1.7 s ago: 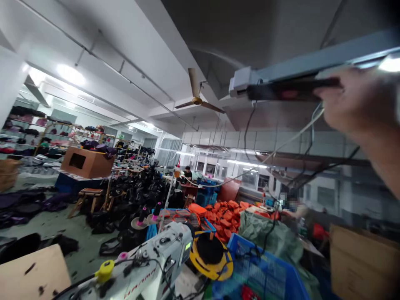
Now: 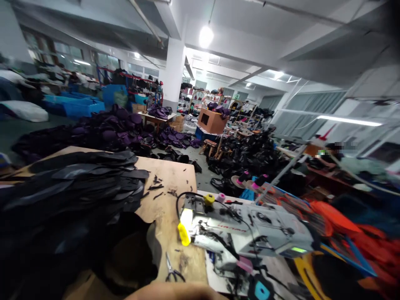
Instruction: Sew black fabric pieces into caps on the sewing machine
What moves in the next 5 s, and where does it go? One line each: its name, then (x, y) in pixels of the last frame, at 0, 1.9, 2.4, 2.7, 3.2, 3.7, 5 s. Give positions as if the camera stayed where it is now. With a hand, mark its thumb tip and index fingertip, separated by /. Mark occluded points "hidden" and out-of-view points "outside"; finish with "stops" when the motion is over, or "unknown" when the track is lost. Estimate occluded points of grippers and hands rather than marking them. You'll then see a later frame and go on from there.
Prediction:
black leaf-shaped fabric panel: hidden hidden hidden hidden (54, 260) (33, 294) outside
black-handled scissors: (173, 272) (173, 272) (180, 272) (177, 273) (185, 270) (181, 278) (185, 281)

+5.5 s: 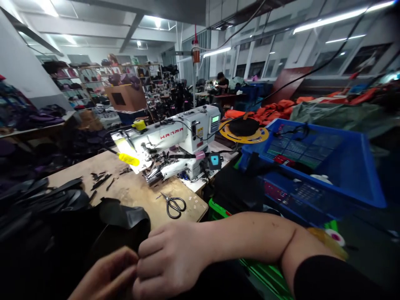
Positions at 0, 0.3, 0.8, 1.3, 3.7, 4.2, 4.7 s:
black fabric cap body: (119, 229) (117, 234) (132, 228) (130, 251) (121, 231) (117, 228) (112, 229)
black leaf-shaped fabric panel: outside outside (95, 251) (73, 260) (128, 188) (115, 186) (110, 185)
right hand: (138, 292)/(146, 281) (115, 296)/(123, 293) (93, 212)/(102, 210) (95, 208)/(108, 207) (150, 181)/(154, 185) (151, 183)/(155, 189) unknown

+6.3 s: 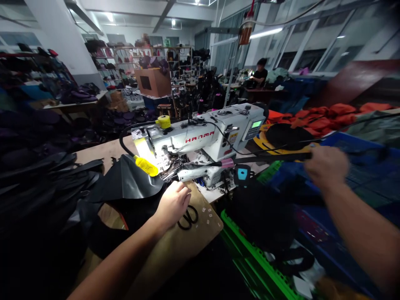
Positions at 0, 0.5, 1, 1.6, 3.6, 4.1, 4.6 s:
black fabric cap body: (122, 225) (139, 205) (127, 218) (135, 219) (124, 221) (141, 237) (134, 220)
black leaf-shaped fabric panel: (126, 183) (136, 182) (130, 182) (121, 185) (128, 192) stops
black binding tape: (272, 157) (263, 164) (251, 171) (245, 170) stops
left hand: (189, 193)/(190, 197) (189, 212)/(193, 212) (154, 218)/(154, 210) (152, 191)/(155, 185) (165, 190)/(165, 188) (163, 202)/(162, 203) (166, 197)/(165, 195)

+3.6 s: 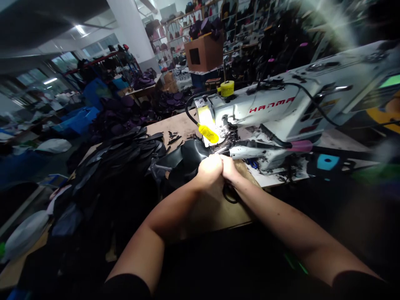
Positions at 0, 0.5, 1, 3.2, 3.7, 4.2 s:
black fabric cap body: (182, 178) (194, 193) (189, 179) (187, 182) (192, 175) (187, 170)
black leaf-shaped fabric panel: (185, 157) (186, 161) (185, 159) (177, 164) (175, 158) (176, 159)
left hand: (216, 161)/(216, 160) (215, 170)/(213, 172) (217, 167)/(215, 166) (214, 160)/(214, 159) (215, 163)/(213, 164) (214, 159)/(213, 157)

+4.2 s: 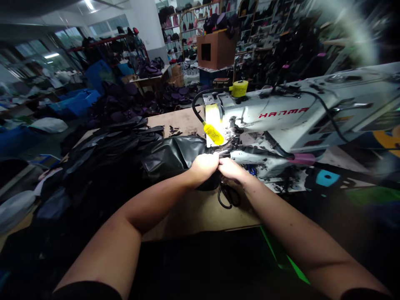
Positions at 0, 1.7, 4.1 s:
black fabric cap body: (184, 168) (179, 173) (186, 155)
black leaf-shaped fabric panel: (175, 155) (180, 159) (189, 148)
left hand: (214, 161)/(213, 158) (217, 155)/(216, 156) (217, 170)/(217, 171)

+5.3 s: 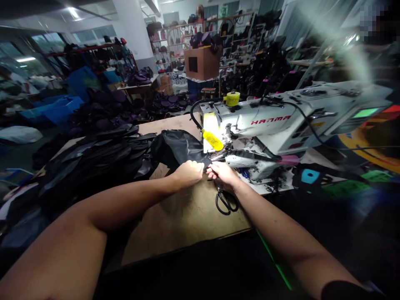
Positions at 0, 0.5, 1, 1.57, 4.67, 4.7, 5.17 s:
black fabric cap body: (176, 152) (174, 159) (173, 171) (174, 173) (163, 196) (163, 196) (160, 203)
black leaf-shaped fabric panel: (179, 146) (177, 151) (176, 162) (183, 160) (162, 186) (162, 186) (159, 191)
left hand: (200, 172)/(199, 173) (206, 174)/(203, 176) (213, 175)/(214, 172) (167, 147)/(164, 151) (202, 164)/(204, 160) (202, 163)/(204, 159) (203, 168)/(202, 175)

